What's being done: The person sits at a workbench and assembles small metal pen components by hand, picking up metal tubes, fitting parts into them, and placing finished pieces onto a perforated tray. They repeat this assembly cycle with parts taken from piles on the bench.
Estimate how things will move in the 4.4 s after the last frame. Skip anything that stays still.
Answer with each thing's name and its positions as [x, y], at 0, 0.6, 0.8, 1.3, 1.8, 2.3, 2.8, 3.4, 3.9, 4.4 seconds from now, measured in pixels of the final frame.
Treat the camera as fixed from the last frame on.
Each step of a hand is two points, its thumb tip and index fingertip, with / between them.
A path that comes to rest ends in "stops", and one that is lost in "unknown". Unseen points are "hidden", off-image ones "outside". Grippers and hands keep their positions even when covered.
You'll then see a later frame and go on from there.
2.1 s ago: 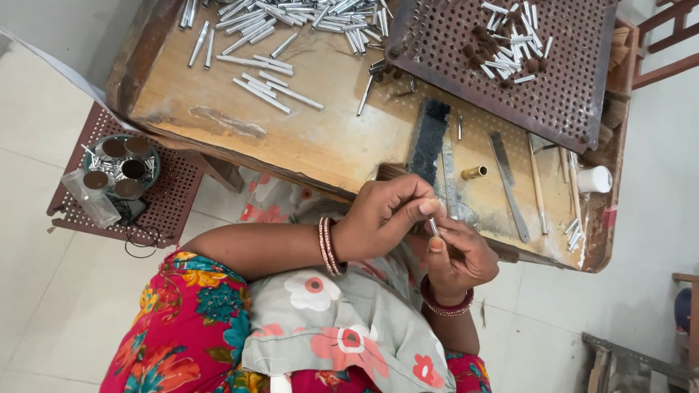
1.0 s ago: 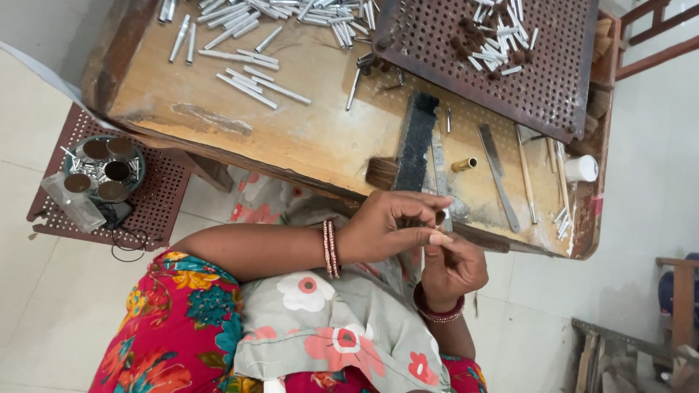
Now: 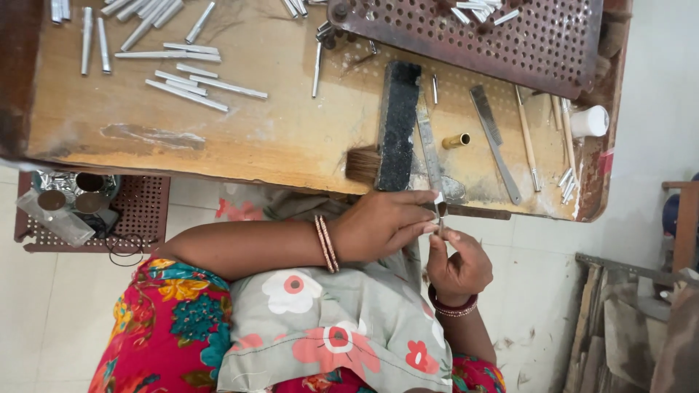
small brass cylinder: [457, 141] [457, 141] [457, 141] [457, 141] [457, 141] [457, 141] [457, 141] [466, 135] [472, 132] [483, 133]
left hand: [428, 233]/[422, 224] [376, 143]/[380, 113] [363, 161]/[368, 122] [385, 165]/[379, 104] [358, 181]/[360, 156] [364, 174]/[359, 152] [418, 199]/[412, 195] [467, 135]/[484, 95] [465, 136]/[504, 81] [416, 134]/[403, 116]
right hand: [444, 228]/[454, 227] [482, 83]/[482, 89] [520, 14]/outside [389, 173]/[397, 165] [373, 166]/[378, 164] [418, 174]/[427, 167] [421, 201]/[428, 180] [486, 129]/[482, 130] [465, 153]/[490, 118] [465, 136]/[478, 129]

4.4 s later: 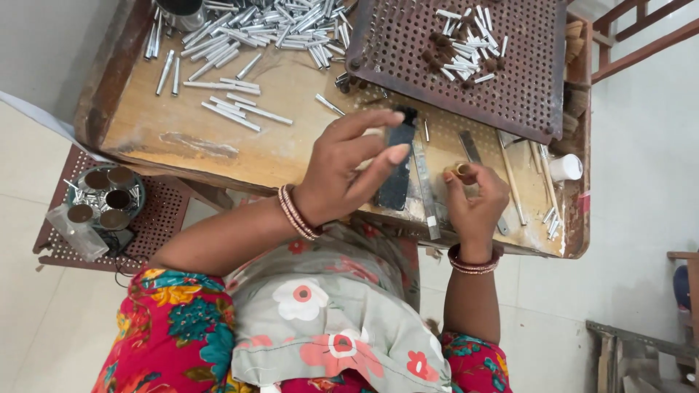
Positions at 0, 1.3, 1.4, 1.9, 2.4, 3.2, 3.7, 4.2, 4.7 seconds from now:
small brass cylinder: [459, 170] [449, 172] [444, 175] stops
tuft of brown bristles: hidden hidden hidden [463, 179] [445, 205] hidden hidden [432, 211] [429, 221]
short silver metal tube: hidden hidden hidden hidden hidden hidden hidden [411, 198] [420, 219]
left hand: [399, 160]/[388, 146] [357, 156]/[352, 145] [357, 158]/[353, 147] [381, 169]/[377, 153] [435, 205]/[432, 205] [278, 123]/[283, 111] [283, 94]/[273, 82] [399, 201]/[402, 190] [409, 221]/[417, 211]
right hand: [444, 173]/[455, 168] [436, 174]/[448, 170] [443, 172]/[454, 166] [477, 177]/[472, 178] [461, 212]/[454, 207] [466, 213]/[466, 209] [469, 211]/[471, 208] [449, 214]/[446, 205] [442, 223]/[437, 218]

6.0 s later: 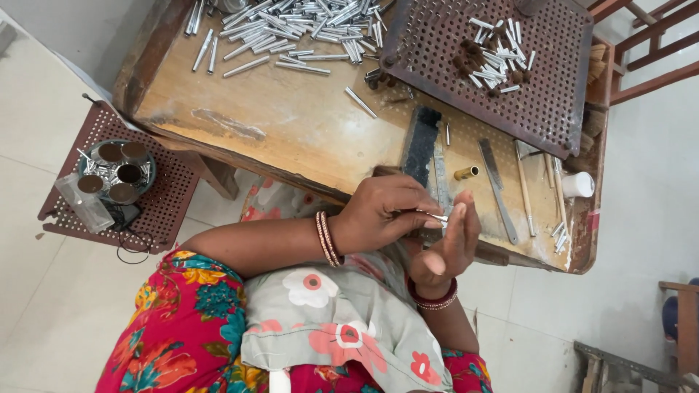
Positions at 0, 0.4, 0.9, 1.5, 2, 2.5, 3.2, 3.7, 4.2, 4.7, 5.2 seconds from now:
short silver metal tube: [437, 217] [420, 192] [418, 153] [417, 161] [444, 215] [435, 230] [448, 234] [454, 246] [452, 243] [442, 225] hidden
thin wooden stick with metal tip: [524, 188] [524, 188] [455, 215] [443, 206] [512, 179] stops
left hand: [428, 222]/[434, 210] [421, 208]/[425, 200] [414, 161]/[417, 160] [418, 173]/[415, 174] [444, 230]/[437, 218] [428, 208]/[430, 212] [441, 244]/[436, 239] [410, 272]/[409, 258] [415, 267]/[413, 250] [439, 229]/[434, 241] [383, 204]/[396, 161]
right hand: [438, 264]/[461, 203] [490, 184]/[488, 180] [466, 229]/[475, 227] [455, 223]/[464, 221] [436, 234]/[447, 220] [435, 244]/[443, 234] [442, 253]/[458, 245] [459, 257]/[459, 250] [458, 257]/[457, 248] [421, 249]/[427, 239] [485, 144]/[489, 141]

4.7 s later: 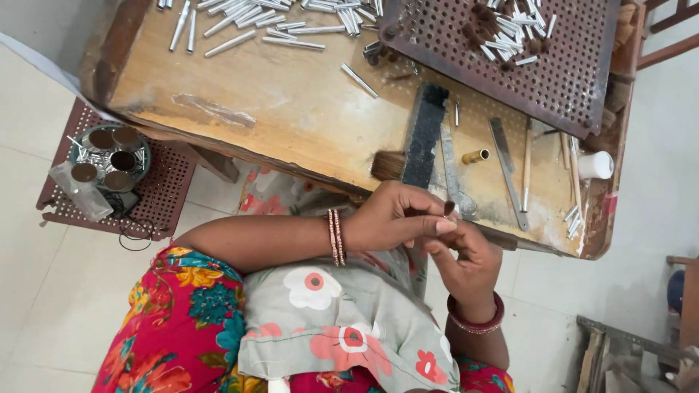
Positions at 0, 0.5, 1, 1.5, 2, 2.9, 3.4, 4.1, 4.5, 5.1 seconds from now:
small brass cylinder: [475, 157] [475, 157] [475, 157] [475, 157] [475, 157] [474, 146] [478, 151] [483, 157] stops
tuft of brown bristles: hidden hidden hidden hidden [425, 191] [490, 149] [486, 155] hidden hidden hidden
left hand: [443, 221]/[438, 232] [384, 192]/[397, 145] [381, 159]/[374, 105] [385, 183]/[386, 168] [402, 187]/[393, 167] [472, 157]/[507, 75] [478, 154]/[509, 112] [479, 142]/[502, 74] [408, 123]/[398, 107] [396, 119]/[391, 112]
right hand: [424, 240]/[430, 229] [497, 126]/[502, 123] [398, 174]/[404, 166] [396, 172]/[403, 170] [433, 197]/[442, 192] [506, 147]/[504, 146] [491, 153]/[491, 151] [478, 162]/[518, 135] [468, 155]/[482, 153] [471, 152]/[487, 153]

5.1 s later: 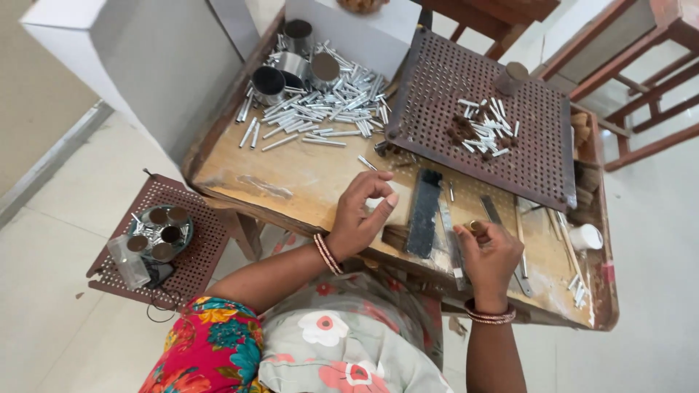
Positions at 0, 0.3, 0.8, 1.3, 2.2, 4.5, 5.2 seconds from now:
tuft of brown bristles: hidden hidden hidden [482, 228] [452, 249] hidden [404, 257]
left hand: [392, 196]/[388, 192] [396, 197]/[390, 195] [389, 200]/[384, 193] [426, 218]/[423, 206] [452, 246]/[444, 249] [426, 243]/[421, 233] [384, 258]/[387, 247]
right hand: [459, 225]/[473, 225] [460, 225]/[475, 224] [457, 226]/[471, 222] [487, 223]/[485, 229] [452, 253]/[457, 247] unknown

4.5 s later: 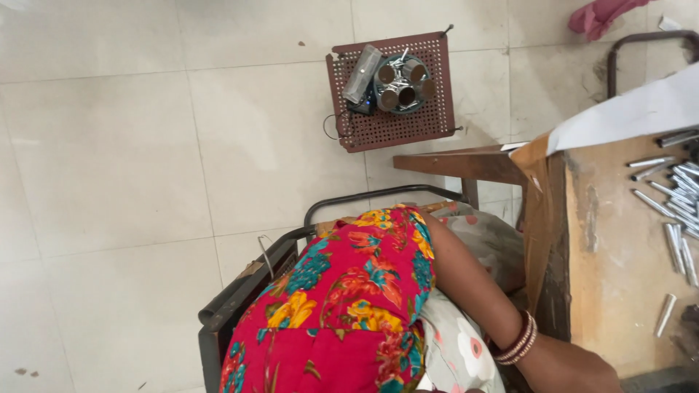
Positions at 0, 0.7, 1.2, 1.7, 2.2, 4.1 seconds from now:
short silver metal tube: hidden [515, 369] [508, 362] [511, 352] [519, 358] [523, 288]
left hand: outside/[584, 387] outside outside outside outside [379, 93]/[351, 81]

